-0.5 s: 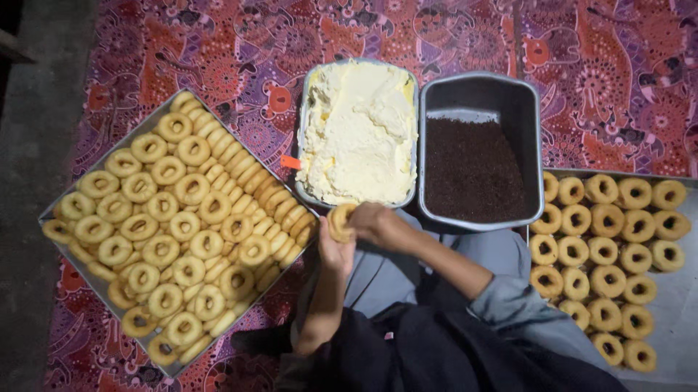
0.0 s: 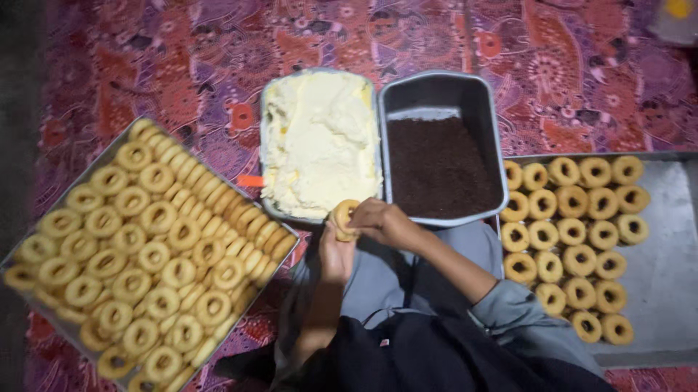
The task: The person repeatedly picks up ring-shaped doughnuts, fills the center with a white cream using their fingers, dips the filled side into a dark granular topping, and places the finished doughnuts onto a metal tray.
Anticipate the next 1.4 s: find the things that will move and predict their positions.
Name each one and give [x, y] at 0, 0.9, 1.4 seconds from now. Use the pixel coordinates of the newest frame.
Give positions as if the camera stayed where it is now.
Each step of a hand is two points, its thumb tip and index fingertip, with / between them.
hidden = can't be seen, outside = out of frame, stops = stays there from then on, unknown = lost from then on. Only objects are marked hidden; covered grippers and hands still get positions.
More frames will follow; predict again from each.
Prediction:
golden ring doughnut: [346, 220] [445, 170] [615, 223]
left hand: [328, 220]/[343, 206] [423, 170]/[436, 164] [422, 187]/[417, 170]
right hand: [361, 231]/[354, 221] [465, 183]/[470, 171] [624, 221]/[622, 221]

